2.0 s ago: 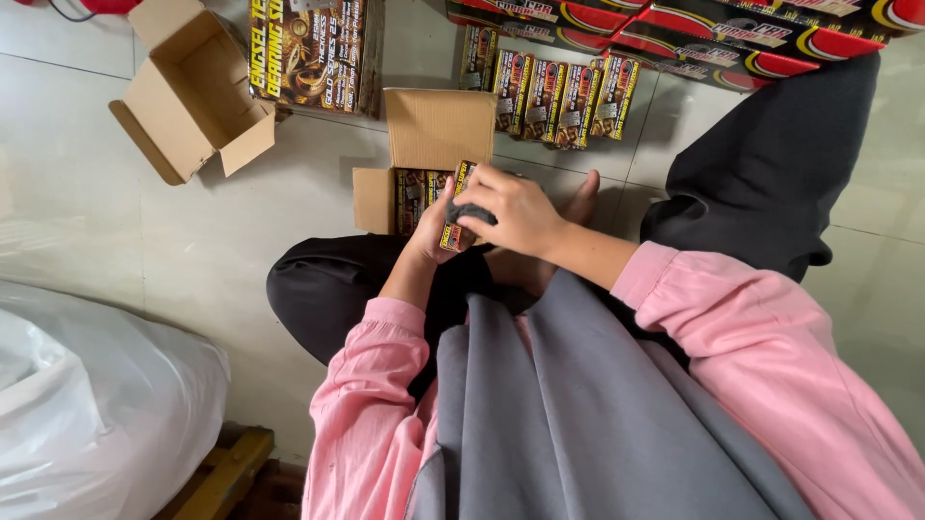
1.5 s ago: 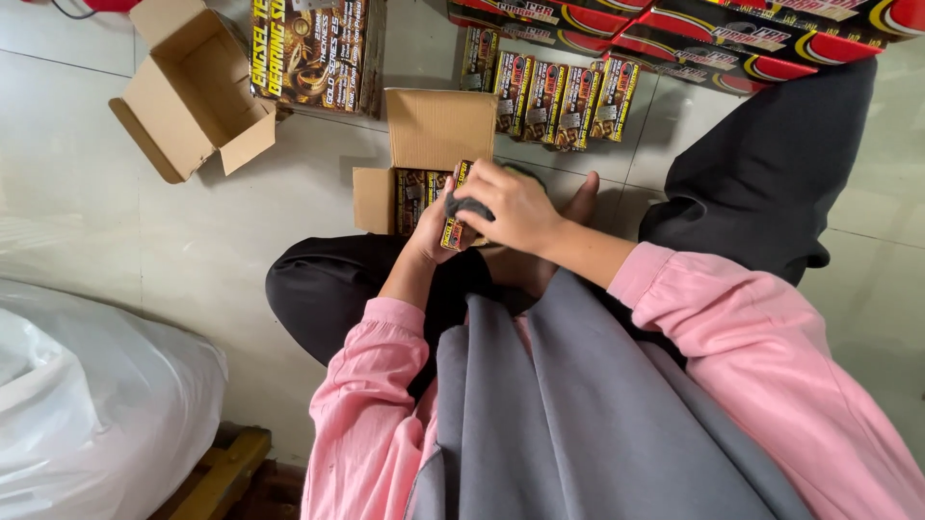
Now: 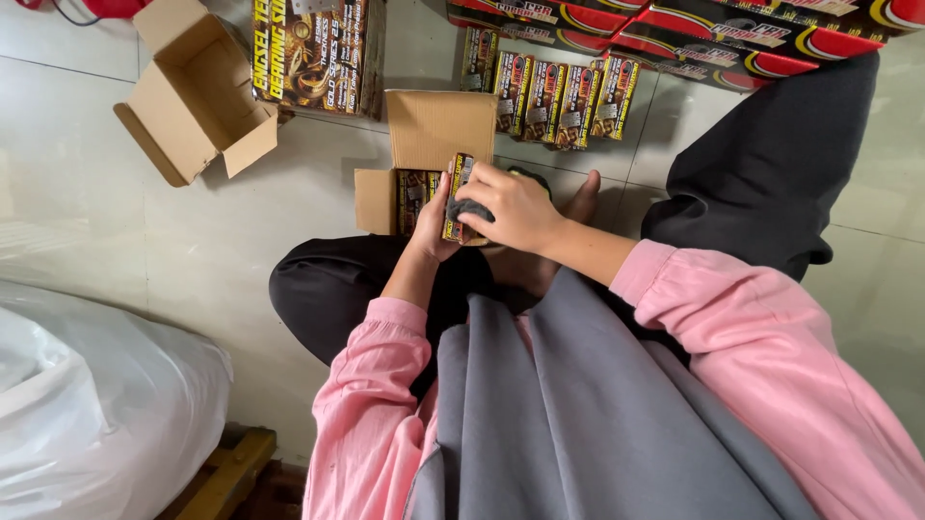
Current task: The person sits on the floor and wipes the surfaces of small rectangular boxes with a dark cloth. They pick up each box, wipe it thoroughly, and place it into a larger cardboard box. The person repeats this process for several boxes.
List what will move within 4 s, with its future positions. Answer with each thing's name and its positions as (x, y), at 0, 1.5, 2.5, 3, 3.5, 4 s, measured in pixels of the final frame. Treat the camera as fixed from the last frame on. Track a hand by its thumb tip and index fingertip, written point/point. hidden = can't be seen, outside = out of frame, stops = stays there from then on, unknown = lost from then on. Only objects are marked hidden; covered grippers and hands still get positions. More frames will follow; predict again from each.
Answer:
small yellow and brown printed box: (458, 199) (442, 191) (441, 190) (441, 190) (449, 191) (453, 190)
left hand: (438, 174)/(473, 197) (437, 174)/(434, 160) (437, 172)/(434, 161) (438, 176)/(436, 164) (453, 186)/(432, 144) (436, 176)/(437, 136)
right hand: (461, 218)/(461, 201) (461, 211)/(464, 202) (459, 216)/(463, 201) (459, 218)/(460, 209) (466, 187)/(470, 171) (467, 194)/(470, 183)

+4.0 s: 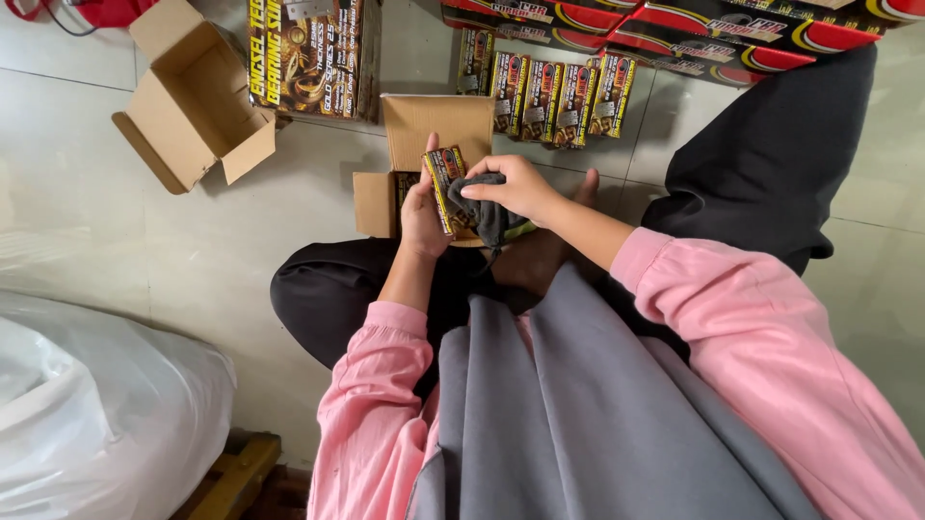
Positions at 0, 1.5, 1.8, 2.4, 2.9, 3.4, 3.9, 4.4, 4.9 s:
small yellow and brown printed box: (449, 191) (467, 206) (461, 205) (464, 209) (475, 223) (455, 194) (468, 195) stops
dark grey cloth: (486, 207) (482, 173) (469, 222) (481, 186) (500, 175) (541, 174) (505, 157) (477, 215) (486, 178)
left hand: (432, 177)/(432, 137) (461, 181)/(469, 150) (449, 182)/(454, 150) (461, 180)/(466, 145) (478, 216)/(480, 190) (448, 178)/(450, 163) (456, 184)/(464, 144) (442, 174)/(451, 146) (449, 175)/(460, 146)
right hand: (463, 195)/(466, 183) (470, 178)/(471, 159) (457, 226)/(456, 208) (472, 194)/(468, 175) (477, 171)/(478, 155) (510, 160)/(509, 147) (492, 163)/(489, 139) (473, 227)/(468, 210) (481, 182)/(480, 174)

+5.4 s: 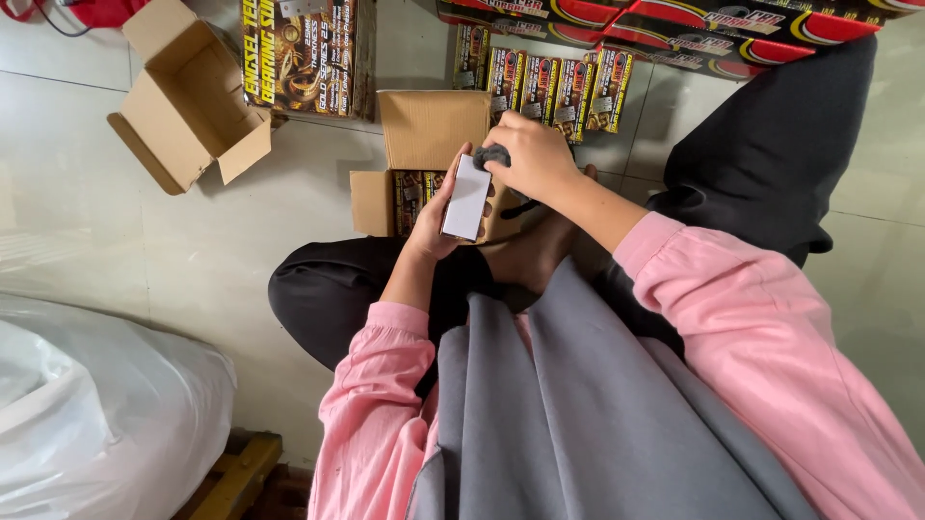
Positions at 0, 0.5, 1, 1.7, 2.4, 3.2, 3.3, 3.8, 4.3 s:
dark grey cloth: (493, 157) (477, 186) (467, 234) (466, 227) (471, 191) (501, 142) (511, 132) (500, 169) (499, 153)
left hand: (450, 177)/(464, 147) (445, 170)/(456, 142) (447, 174)/(457, 144) (449, 171)/(461, 145) (443, 179)/(473, 178) (445, 174)/(481, 172) (446, 177)/(467, 146) (446, 185)/(468, 160) (480, 192)/(477, 161)
right hand: (490, 168)/(494, 152) (467, 193)/(469, 184) (456, 245)/(458, 229) (456, 236)/(457, 218) (461, 193)/(463, 185) (494, 137)/(498, 127) (496, 126)/(508, 113) (480, 163)/(480, 144) (493, 155)/(489, 137)

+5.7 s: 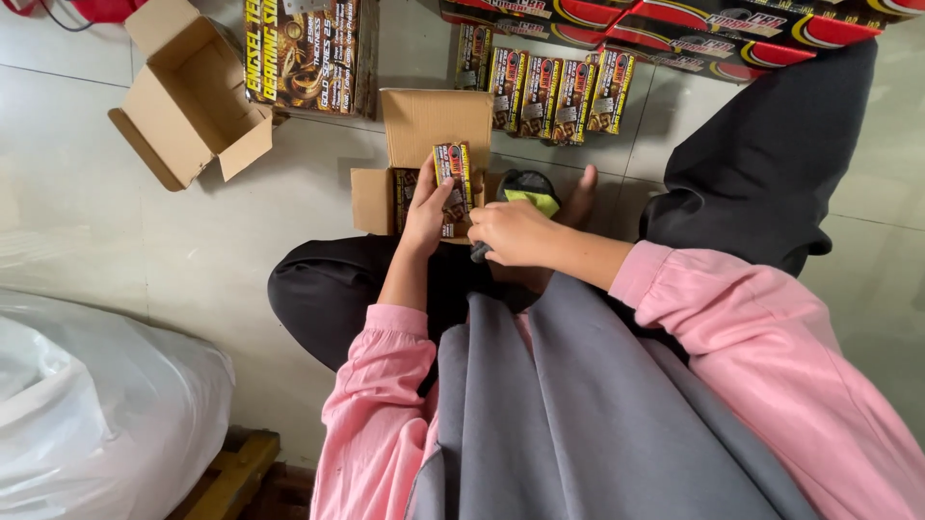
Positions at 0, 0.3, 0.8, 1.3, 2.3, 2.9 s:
small yellow and brown printed box: (454, 185) (452, 198) (465, 203) stops
dark grey cloth: (517, 207) (523, 159) (537, 145) (538, 148) (569, 168) (572, 199)
left hand: (443, 179)/(432, 151) (449, 186)/(450, 181) (457, 197)/(446, 177) (459, 199)/(453, 190) (449, 194)/(453, 192) (482, 202)/(453, 174)
right hand: (490, 256)/(482, 242) (516, 165)/(513, 152) (524, 151)/(526, 129) (527, 150)/(527, 130) (548, 164)/(552, 137) (553, 194)/(556, 171)

